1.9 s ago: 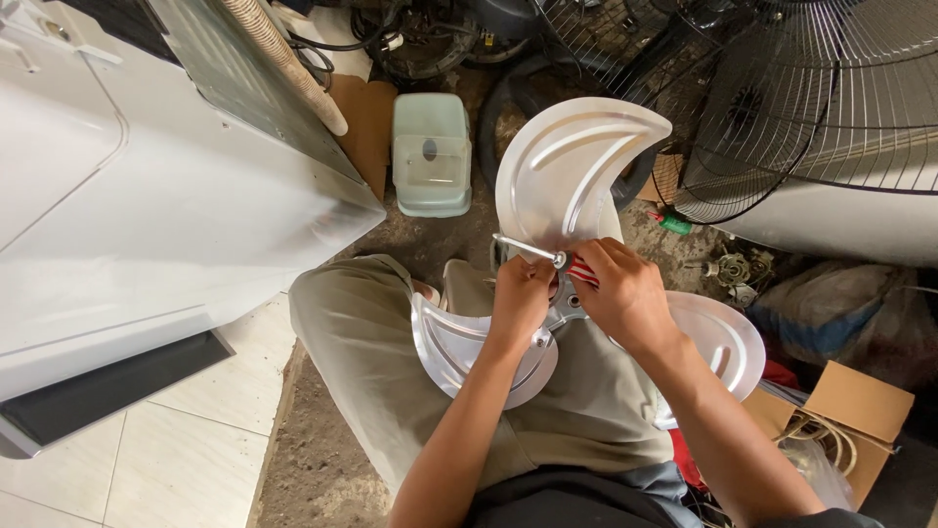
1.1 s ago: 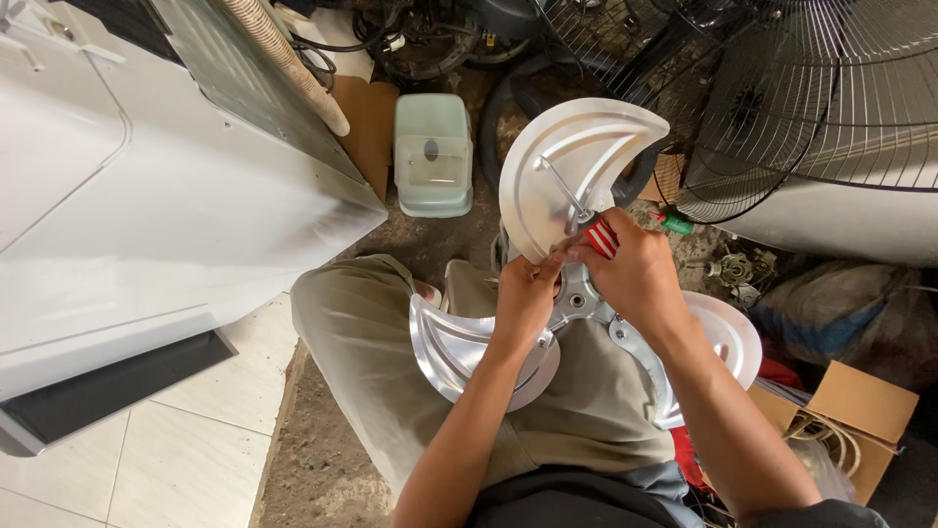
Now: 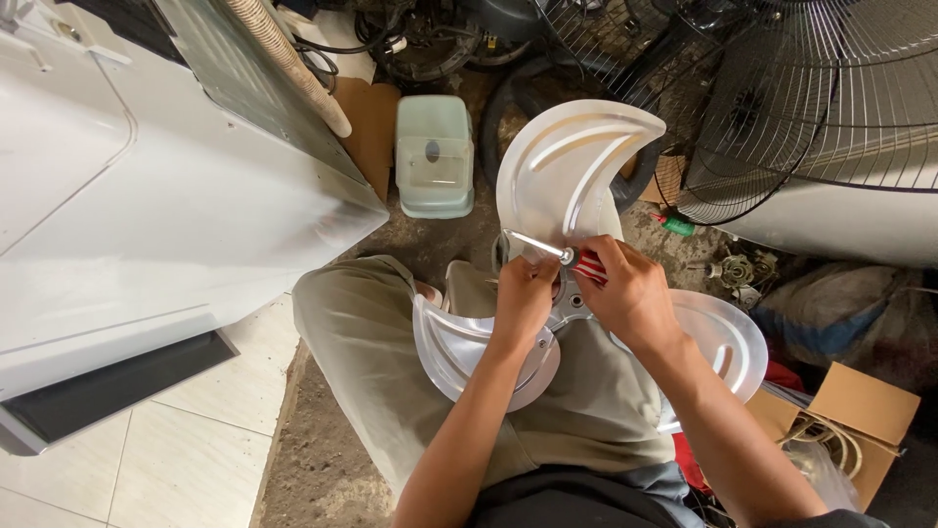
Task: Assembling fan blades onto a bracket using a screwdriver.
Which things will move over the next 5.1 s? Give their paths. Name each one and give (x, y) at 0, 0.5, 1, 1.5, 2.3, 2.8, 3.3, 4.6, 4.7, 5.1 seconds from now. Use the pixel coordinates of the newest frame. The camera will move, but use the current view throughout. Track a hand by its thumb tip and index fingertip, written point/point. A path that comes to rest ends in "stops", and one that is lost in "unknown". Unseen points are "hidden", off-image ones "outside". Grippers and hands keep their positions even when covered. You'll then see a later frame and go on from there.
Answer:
silver three-blade fan assembly: (576, 302) (577, 302) (578, 300) (578, 300) (584, 297) (580, 303) (539, 295) (446, 285) (448, 282) (467, 261)
screwdriver with stars-and-stripes handle: (580, 261) (583, 257) (585, 252) (584, 250) (615, 225) (608, 230) (669, 156) (438, 155) (441, 151) (484, 88)
left hand: (554, 261)/(564, 274) (554, 255)/(565, 267) (557, 254)/(565, 266) (556, 256)/(563, 271) (579, 246)/(580, 266) (588, 254)/(581, 260) (528, 256)/(522, 264) (426, 258)/(427, 269) (428, 252)/(429, 262) (453, 220)/(433, 233)
right hand: (580, 273)/(580, 248) (574, 272)/(578, 238) (578, 272)/(584, 237) (576, 270)/(585, 235) (596, 250)/(605, 230) (591, 259)/(601, 238) (641, 172)/(659, 185) (443, 167)/(450, 167) (445, 160)/(450, 160) (496, 102)/(486, 91)

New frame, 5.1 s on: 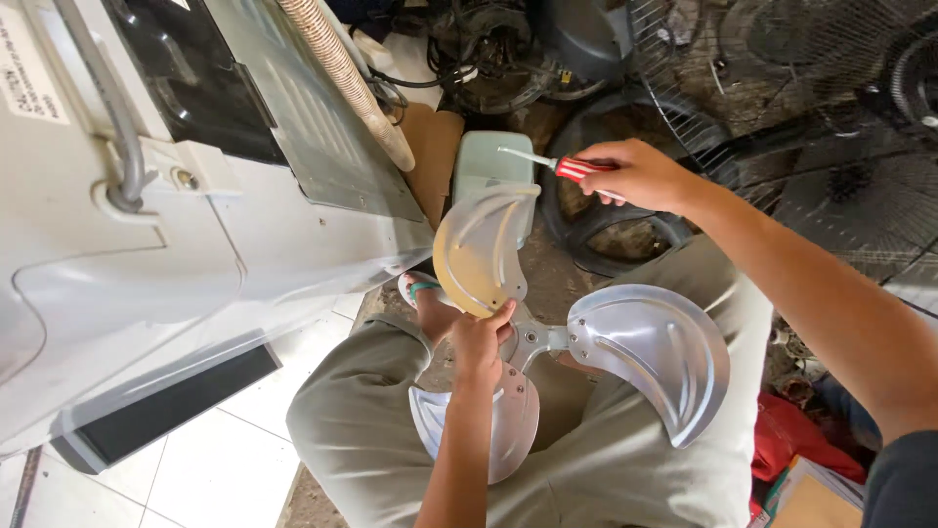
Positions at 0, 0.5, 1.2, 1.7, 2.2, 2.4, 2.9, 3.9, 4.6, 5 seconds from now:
silver three-blade fan assembly: (529, 337) (662, 395) (702, 408) (652, 410) (576, 367) (584, 356) (632, 377) (517, 328) (529, 337) (536, 317)
screwdriver with stars-and-stripes handle: (573, 169) (812, 384) (792, 405) outside outside outside outside outside (666, 339) (633, 327)
left hand: (521, 295)/(495, 299) (660, 350)/(657, 343) (707, 364)/(691, 361) (647, 366)/(641, 365) (573, 322)/(566, 304) (583, 307)/(573, 306) (647, 320)/(608, 325) (517, 286)/(502, 296) (531, 294)/(517, 298) (547, 282)/(527, 280)
right hand: (586, 188)/(574, 169) (811, 415)/(773, 364) (769, 414)/(763, 413) outside outside outside outside/(920, 509) outside (665, 352)/(683, 334) (632, 349)/(638, 336)

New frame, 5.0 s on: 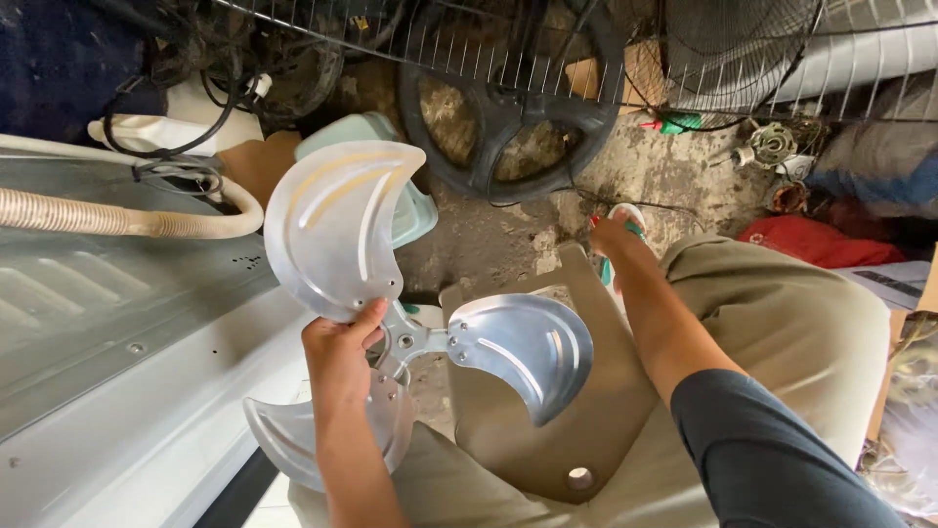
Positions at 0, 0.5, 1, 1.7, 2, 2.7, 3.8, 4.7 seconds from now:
silver three-blade fan assembly: (405, 340) (391, 333) (396, 335) (412, 330) (419, 326) (494, 425) (665, 426) (675, 424)
screwdriver with stars-and-stripes handle: (595, 221) (592, 214) (590, 214) (591, 204) (622, 182) (712, 378) (781, 381) (823, 409)
small metal screw: hidden hidden hidden hidden (552, 151) (531, 334) (641, 360) (677, 377)
left hand: (392, 299)/(378, 304) (376, 293)/(363, 296) (381, 296)/(368, 301) (399, 291)/(384, 292) (405, 288)/(388, 285) (477, 379)/(466, 353) (673, 378)/(651, 357) (688, 373)/(660, 362)
right hand: (604, 246)/(605, 227) (587, 230)/(593, 228) (584, 228)/(595, 227) (594, 218)/(589, 214) (637, 203)/(619, 183) (758, 419)/(693, 352) (821, 407)/(777, 364) (853, 419)/(826, 404)

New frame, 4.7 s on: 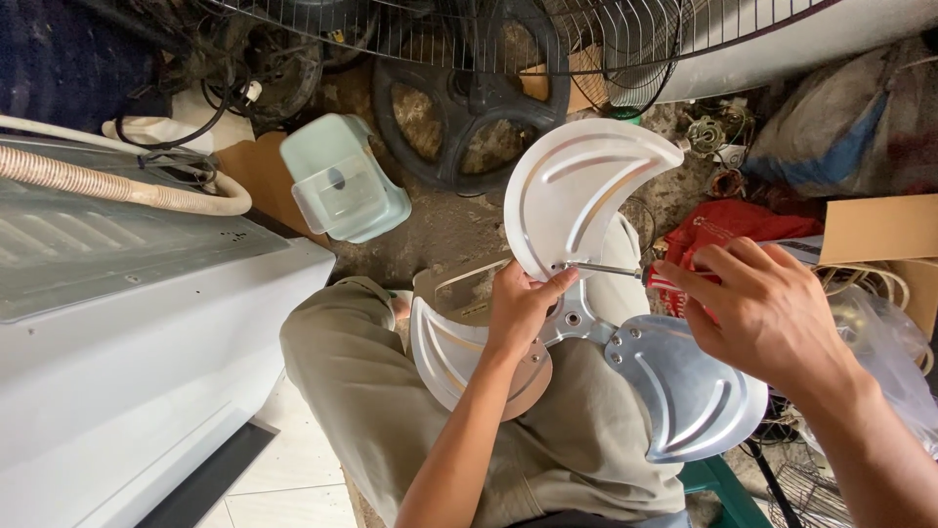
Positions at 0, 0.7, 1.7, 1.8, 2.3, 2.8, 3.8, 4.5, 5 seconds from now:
silver three-blade fan assembly: (572, 318) (575, 319) (560, 330) (559, 330) (546, 325) (496, 293) (479, 293) stops
screwdriver with stars-and-stripes handle: (660, 276) (684, 260) (574, 268) (571, 269) (549, 262) (475, 221) (438, 216) (437, 233) (432, 245)
left hand: (576, 271)/(562, 272) (571, 268)/(559, 269) (547, 288)/(540, 276) (548, 289)/(540, 277) (536, 281)/(531, 273) (478, 254)/(476, 249) (457, 256)/(453, 239) (457, 264)/(461, 247) (464, 253)/(463, 230)
right hand: (681, 281)/(660, 270) (649, 284)/(679, 296) (569, 283)/(565, 263) (558, 283)/(550, 257) (533, 280)/(533, 257) (454, 255)/(462, 243) (444, 249)/(448, 223) (450, 259)/(447, 233) (448, 261)/(442, 245)

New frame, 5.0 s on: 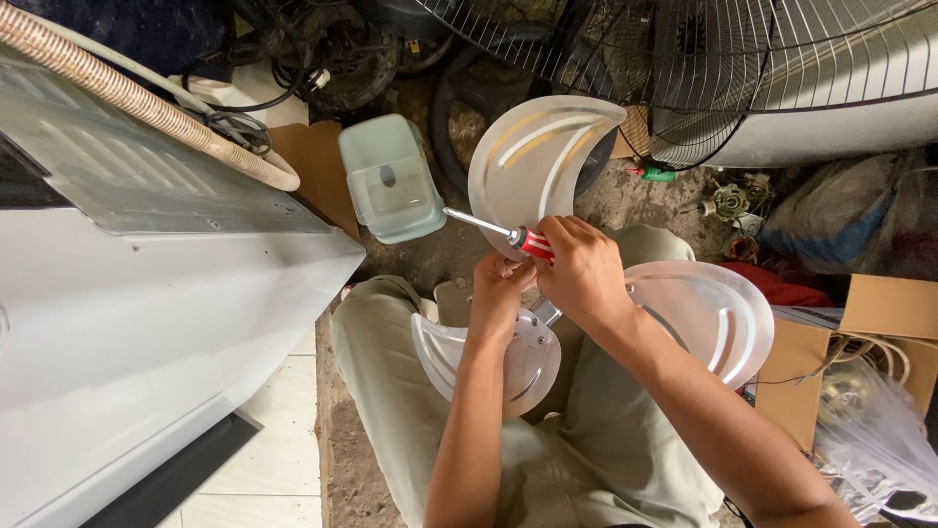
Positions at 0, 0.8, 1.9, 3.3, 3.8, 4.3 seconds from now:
screwdriver with stars-and-stripes handle: (531, 242) (533, 242) (630, 231) (580, 207) (635, 242) (607, 262)
left hand: (545, 258)/(547, 236) (536, 257)/(535, 239) (538, 251)/(528, 237) (535, 252)/(531, 240) (539, 253)/(526, 272) (538, 256)/(535, 267)
right hand: (541, 260)/(543, 242) (545, 251)/(546, 241) (614, 258)/(639, 249) (569, 234)/(587, 224) (649, 278)/(645, 230) (626, 290)/(653, 244)

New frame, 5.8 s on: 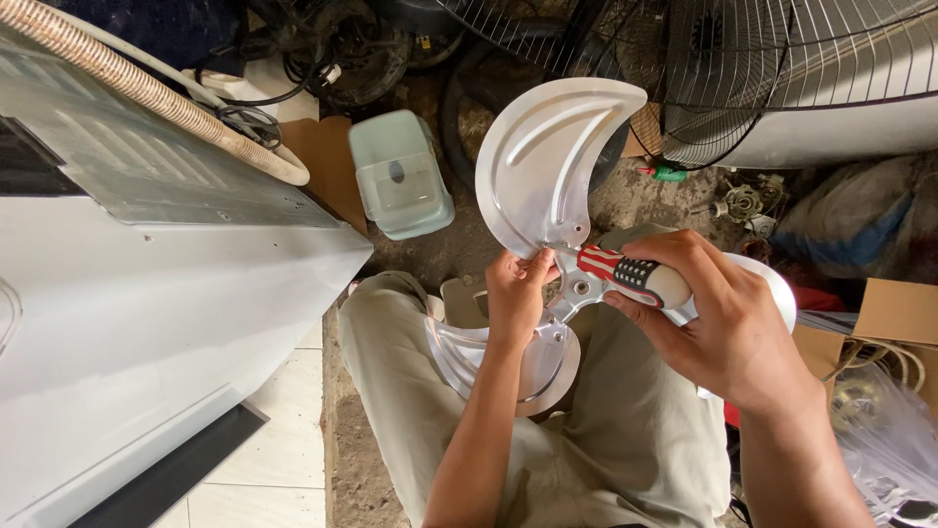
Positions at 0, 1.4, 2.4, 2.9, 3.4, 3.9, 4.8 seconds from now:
silver three-blade fan assembly: (580, 287) (583, 289) (577, 275) (567, 265) stops
screwdriver with stars-and-stripes handle: (607, 265) (598, 255) (581, 215) (576, 219) (574, 217) (580, 214) (566, 224)
left hand: (549, 251)/(541, 268) (556, 254)/(554, 262) (547, 239)/(543, 251) (537, 228)/(532, 245) (539, 228)/(537, 240) (538, 227)/(538, 223) (533, 231)/(530, 219)
right hand: (614, 298)/(631, 249) (579, 265)/(621, 213) (576, 229)/(608, 173) (564, 227)/(637, 204) (565, 237)/(618, 194) (552, 227)/(614, 185) (547, 250)/(574, 186)

